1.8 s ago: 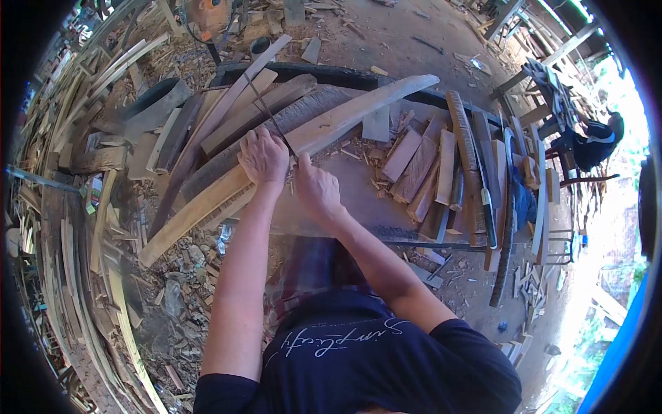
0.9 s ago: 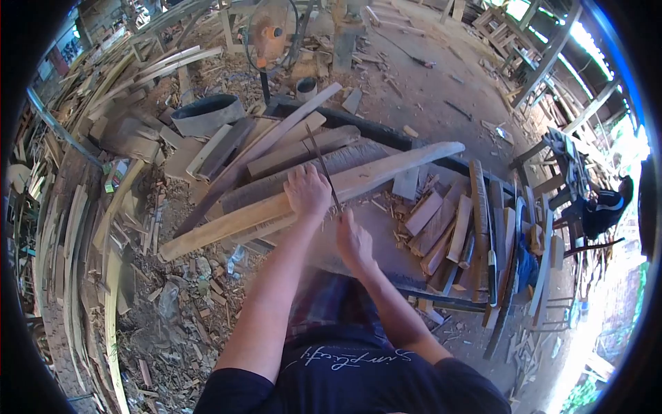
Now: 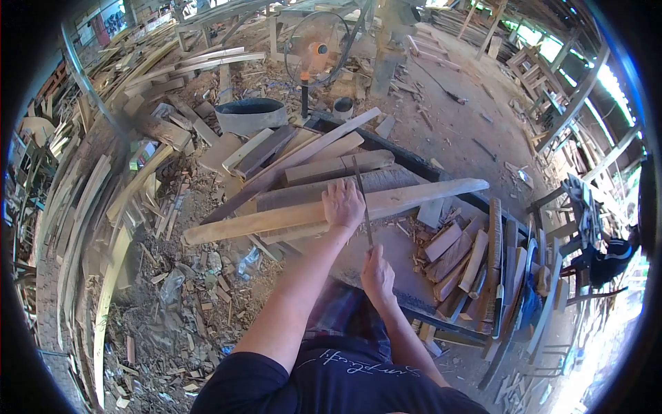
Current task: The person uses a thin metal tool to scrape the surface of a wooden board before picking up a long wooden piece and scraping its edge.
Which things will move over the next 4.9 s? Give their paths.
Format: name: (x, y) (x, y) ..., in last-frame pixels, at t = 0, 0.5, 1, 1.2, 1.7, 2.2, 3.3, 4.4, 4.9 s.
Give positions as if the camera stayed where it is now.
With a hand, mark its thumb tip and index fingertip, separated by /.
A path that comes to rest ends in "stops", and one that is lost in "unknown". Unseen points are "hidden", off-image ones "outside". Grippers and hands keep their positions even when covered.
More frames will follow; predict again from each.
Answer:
thin metal saw-like hand tool: (364, 205) (363, 196) (359, 181) (365, 205) (364, 195) (364, 183) (368, 195) (369, 225) (395, 238)
long wooden board with tapered end: (343, 208) (343, 210) (347, 210) (352, 208) (356, 208) (364, 204) (365, 204) (360, 204) (364, 209)
right hand: (368, 250)/(373, 249) (366, 240)/(374, 240) (365, 224)/(371, 224) (368, 248)/(375, 248) (368, 241)/(374, 238) (368, 225)/(371, 221) (370, 235)/(373, 230) (374, 279)/(380, 277) (388, 290)/(394, 292)

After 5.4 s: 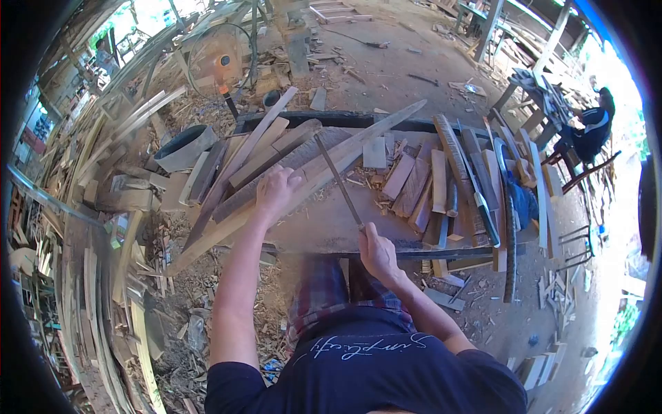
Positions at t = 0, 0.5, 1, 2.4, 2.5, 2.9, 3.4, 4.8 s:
thin metal saw-like hand tool: (340, 183) (302, 172) (289, 155) (298, 166) (287, 154) (294, 161) (290, 156) (308, 179)
left hand: (298, 181)/(291, 175) (289, 166)/(285, 165) (286, 162)/(282, 165) (283, 159)/(280, 164) (284, 160)/(281, 164) (286, 162)/(283, 165) (289, 169)/(286, 173) (290, 169)/(286, 172)
right hand: (360, 236)/(367, 235) (324, 208)/(331, 206) (314, 186)/(315, 181) (324, 202)/(328, 198) (312, 185)/(315, 180) (319, 197)/(321, 191) (320, 202)/(323, 198) (331, 221)/(335, 217)

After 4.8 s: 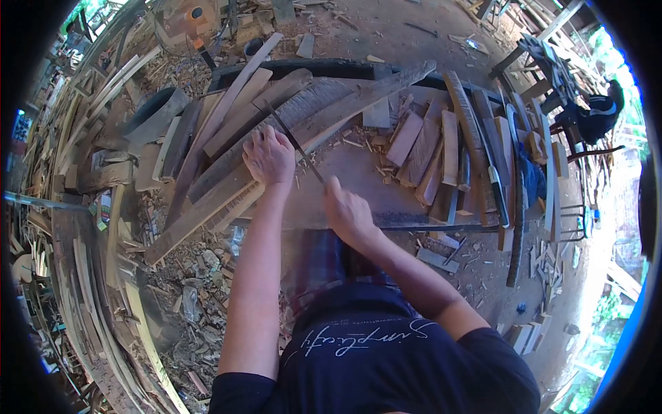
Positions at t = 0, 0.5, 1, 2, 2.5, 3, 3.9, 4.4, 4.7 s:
thin metal saw-like hand tool: (298, 146) (283, 125) (282, 122) (302, 147) (293, 135) (287, 123) (289, 128) (301, 145) (283, 121)
right hand: (327, 196)/(332, 191) (312, 169)/(316, 165) (314, 169)/(317, 163) (333, 194)/(334, 185) (319, 179)/(321, 172) (312, 166)/(313, 159) (315, 177)/(318, 167) (329, 193)/(333, 183) (309, 169)/(312, 159)

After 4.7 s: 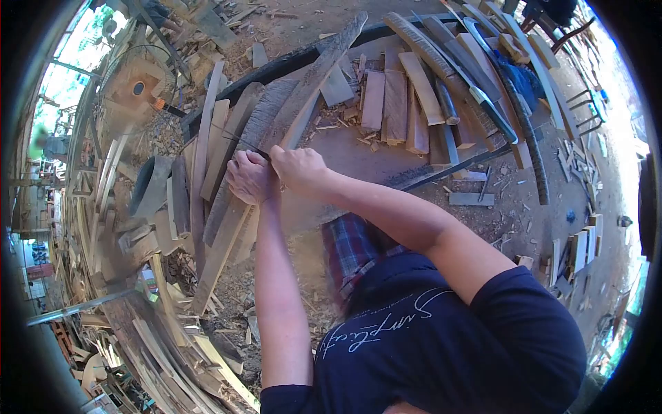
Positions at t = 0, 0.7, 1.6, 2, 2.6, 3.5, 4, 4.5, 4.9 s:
thin metal saw-like hand tool: (246, 143) (251, 147) (251, 147) (286, 166) (274, 161) (261, 153) (249, 147) stops
right hand: (290, 173)/(288, 163) (288, 170)/(287, 162) (291, 173)/(290, 166) (344, 206)/(353, 199) (324, 192)/(328, 184) (308, 182)/(308, 174) (291, 171)/(291, 163) stops

